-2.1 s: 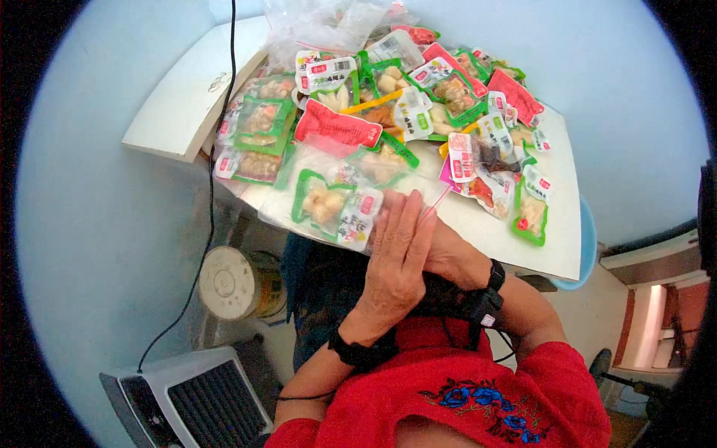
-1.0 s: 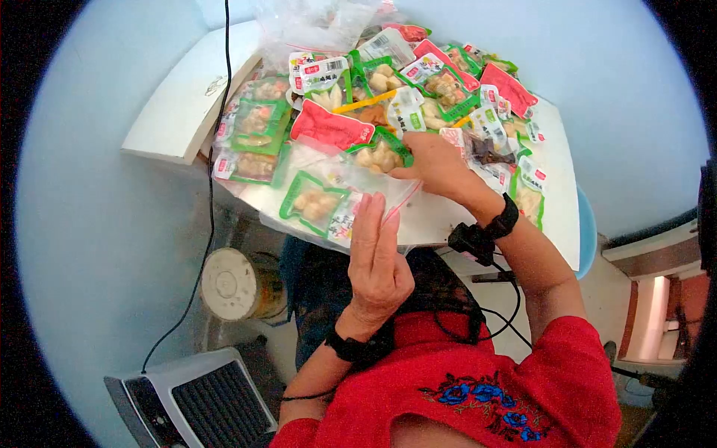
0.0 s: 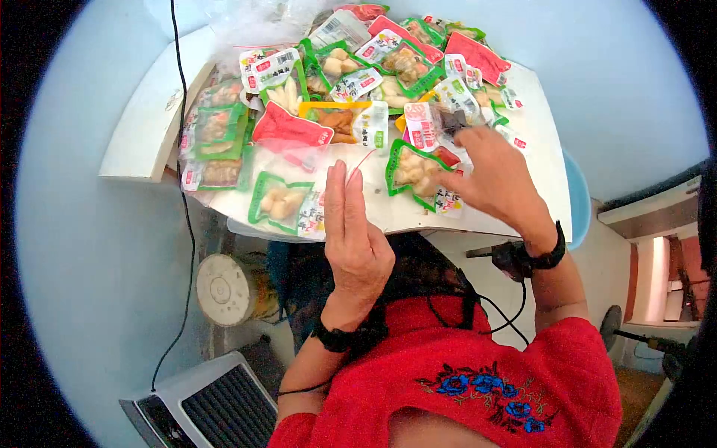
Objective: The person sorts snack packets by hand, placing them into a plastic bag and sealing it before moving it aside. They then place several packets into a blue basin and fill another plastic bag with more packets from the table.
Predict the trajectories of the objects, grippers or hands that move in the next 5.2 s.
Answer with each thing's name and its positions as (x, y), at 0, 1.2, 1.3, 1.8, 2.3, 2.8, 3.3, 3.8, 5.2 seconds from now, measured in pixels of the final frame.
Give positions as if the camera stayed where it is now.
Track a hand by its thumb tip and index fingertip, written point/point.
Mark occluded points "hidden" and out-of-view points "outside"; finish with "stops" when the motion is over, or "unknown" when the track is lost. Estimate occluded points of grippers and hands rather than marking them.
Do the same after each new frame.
clear plastic zip bag: (300, 190) (296, 192) (294, 191) (289, 192) (290, 191) (292, 186) (292, 182) (285, 186) (301, 186)
green snack packet with white label: (288, 205) (279, 207) (277, 206) (272, 208) (269, 210) (274, 208) (270, 208) (269, 208) (277, 207)
green snack packet with white label: (421, 176) (325, 182) (318, 178) (379, 219) (291, 176) (290, 170) (277, 170) (275, 172) (293, 169)
red snack packet: (291, 130) (291, 130) (291, 130) (291, 130) (291, 130) (291, 130) (291, 130) (282, 126) (398, 174)
left hand: (354, 221)/(353, 169) (369, 223)/(369, 177) (365, 224)/(362, 177) (359, 225)/(355, 174) (359, 231)/(364, 184) (360, 232)/(362, 180) (352, 227)/(356, 186) (346, 234)/(358, 203) (348, 236)/(348, 185)
right hand: (444, 178)/(460, 143) (391, 186)/(372, 178) (375, 178)/(356, 172) (397, 195)/(376, 191) (333, 191)/(325, 192) (323, 171)/(333, 182) (396, 124)/(395, 137) (321, 139)/(341, 142) (418, 191)/(438, 155)

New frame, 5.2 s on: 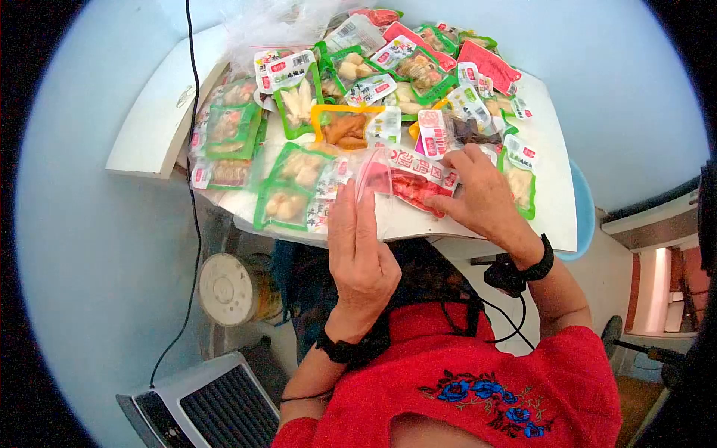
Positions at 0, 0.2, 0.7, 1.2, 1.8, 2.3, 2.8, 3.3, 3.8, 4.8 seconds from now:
clear plastic zip bag: (316, 188) (312, 189) (309, 189) (305, 196) (304, 194) (304, 195) (302, 198) (303, 200) (300, 198) (301, 206)
green snack packet with white label: (309, 170) (308, 170) (303, 171) (295, 163) (296, 168) (293, 169) (296, 169) (294, 171) hidden hidden
red snack packet: (412, 179) (413, 179) (424, 202) (297, 206) (277, 216) (275, 217) (274, 220) (278, 223) (260, 231) (253, 245)
yellow snack packet: (356, 127) (356, 127) (356, 127) (356, 127) (356, 127) (352, 129) (432, 115) (411, 204) (304, 177) (274, 180)
left hand: (361, 240)/(364, 189) (362, 238)/(365, 186) (372, 234)/(370, 185) (376, 236)/(378, 191) (366, 239)/(366, 193) (363, 238)/(365, 189) (362, 236)/(363, 185) (367, 239)/(371, 187) (375, 229)/(378, 189) (394, 241)/(389, 199)
right hand: (430, 197)/(451, 163) (436, 193)/(453, 169) (467, 203)/(467, 176) (361, 203)/(348, 190) (374, 199)/(370, 196) (385, 130)/(405, 116) (477, 110)/(472, 96) (453, 188)/(432, 177) (379, 174)/(361, 173) (360, 185)/(333, 178)

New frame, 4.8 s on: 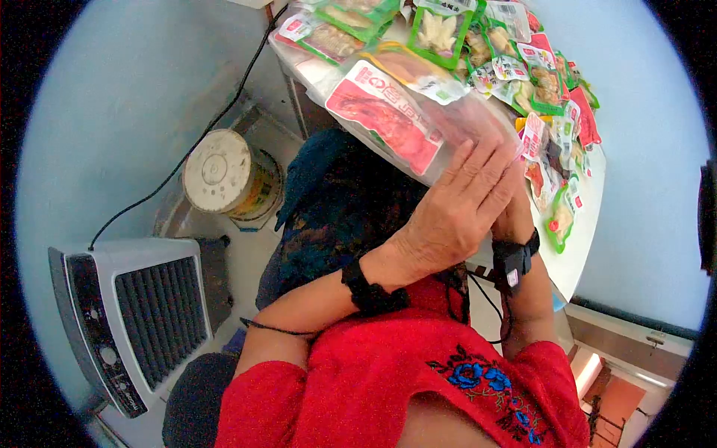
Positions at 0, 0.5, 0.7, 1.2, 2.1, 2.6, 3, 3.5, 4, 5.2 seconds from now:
clear plastic zip bag: (414, 118) (434, 118) (437, 119) (471, 111) (565, 82) (597, 98) (606, 112) (609, 120) (593, 97) (579, 120)
red snack packet: (383, 118) (398, 119) (397, 115) (421, 105) (555, 79) (592, 87) (602, 99) (606, 107) (587, 96) (558, 121)
yellow snack packet: (417, 74) (434, 74) (435, 76) (463, 80) (551, 100) (578, 108) (583, 114) (585, 121) (573, 114) hidden
left hand: (494, 204)/(517, 165) (483, 216)/(515, 179) (450, 210)/(479, 172) (472, 178)/(490, 143) outside (587, 44)/(589, 32) (597, 55)/(597, 43) (606, 60)/(607, 50) (558, 4)/outside (603, 80)/(602, 75)
right hand: (484, 137)/(459, 114) (514, 147)/(529, 130) (503, 148)/(511, 117) (525, 135)/(512, 113) (611, 77)/(605, 80) (613, 87)/(612, 88) (621, 91)/(612, 84) (616, 93)/(616, 95) (618, 87)/(615, 88) (555, 147)/(549, 115)

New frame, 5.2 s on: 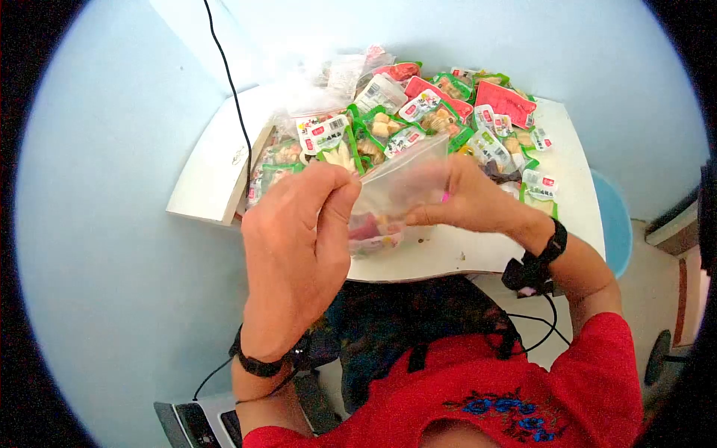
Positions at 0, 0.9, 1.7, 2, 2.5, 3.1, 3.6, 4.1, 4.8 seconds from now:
clear plastic zip bag: (390, 202) (400, 253) (374, 216) (365, 193) (417, 195) (619, 178) hidden hidden hidden
green snack packet with white label: hidden hidden hidden (347, 211) (397, 229) (640, 178) hidden hidden hidden
green snack packet with white label: hidden hidden hidden (386, 186) (433, 195) (614, 183) hidden hidden hidden
red snack packet: (365, 227) (357, 274) (353, 227) (337, 189) (352, 185) (593, 147) hidden hidden hidden
yellow snack packet: hidden (403, 257) hidden hidden (461, 177) hidden hidden hidden hidden
dark teal cloth: hidden hidden hidden hidden hidden hidden hidden (362, 306) (338, 291)
left hand: (345, 187)/(339, 187) (389, 228)/(388, 226) (338, 248)/(349, 197) (361, 221)/(356, 203) (372, 213)/(368, 188) (505, 250)/(505, 232) (364, 300)/(359, 280) (360, 275)/(349, 257) (373, 256)/(372, 243)
right hand: (408, 222)/(398, 197) (437, 272)/(417, 189) (402, 203)/(398, 200) (391, 204)/(389, 182) (452, 230)/(439, 183) (648, 212)/(645, 189) (597, 245)/(593, 239) (598, 249)/(596, 247) (489, 294)/(491, 287)

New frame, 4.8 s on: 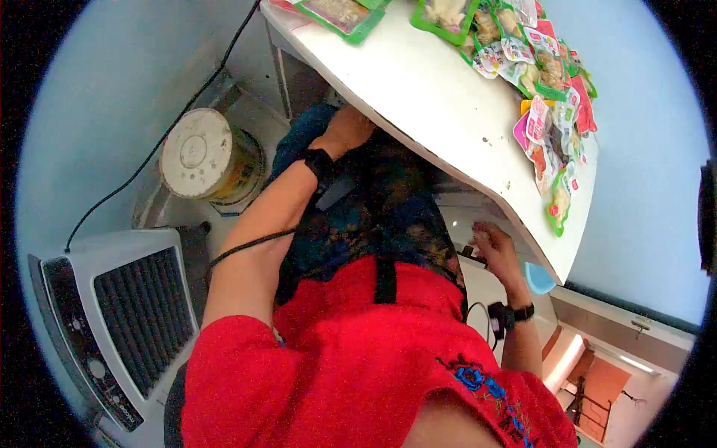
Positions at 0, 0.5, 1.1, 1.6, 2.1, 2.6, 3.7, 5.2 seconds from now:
dark teal cloth: (308, 137) (306, 151) (319, 170) (357, 169) (370, 165) (370, 174) (351, 181) hidden
left hand: (373, 120)/(378, 106) (385, 170)/(389, 161) (401, 212)/(403, 209) (305, 157)/(304, 158) (320, 182)/(318, 184) (336, 200)/(338, 202) (311, 185)/(314, 186) (469, 69)/(466, 59)
right hand: (478, 235)/(475, 228) (416, 184)/(424, 163) (450, 225)/(457, 225) (452, 232)/(461, 231) (452, 229)/(460, 228) (461, 221)/(462, 219) (447, 227)/(449, 204) (633, 138)/(622, 122)

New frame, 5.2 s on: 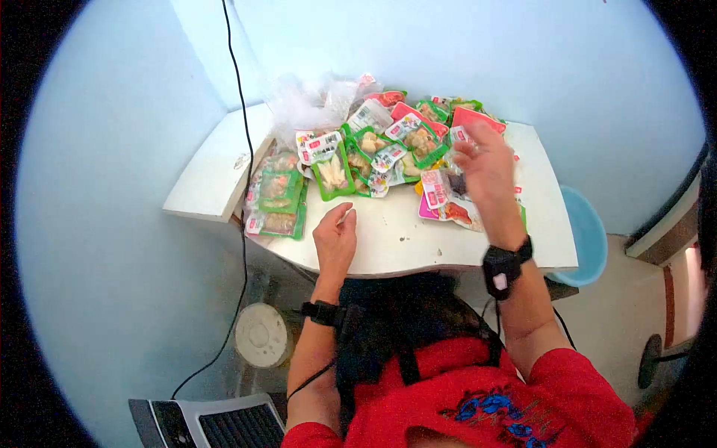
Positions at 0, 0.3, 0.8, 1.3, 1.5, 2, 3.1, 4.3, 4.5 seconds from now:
clear plastic zip bag: (325, 103) (325, 103) (303, 85) (362, 166) (371, 176) (376, 190) stops
left hand: (351, 213)/(350, 205) (343, 213)/(342, 207) (341, 211)/(340, 205) (295, 218)/(331, 205) (339, 209)/(346, 208) (319, 223)/(323, 222) (421, 215)/(411, 213) (395, 214)/(394, 201) (409, 225)/(411, 211)
right hand: (477, 124)/(471, 120) (333, 134)/(337, 114) (334, 73)/(339, 81) (408, 150)/(402, 166) (410, 163)/(404, 175) (411, 174)/(413, 184) (412, 203)/(415, 214) (411, 217)/(389, 202) (411, 214)/(386, 193)

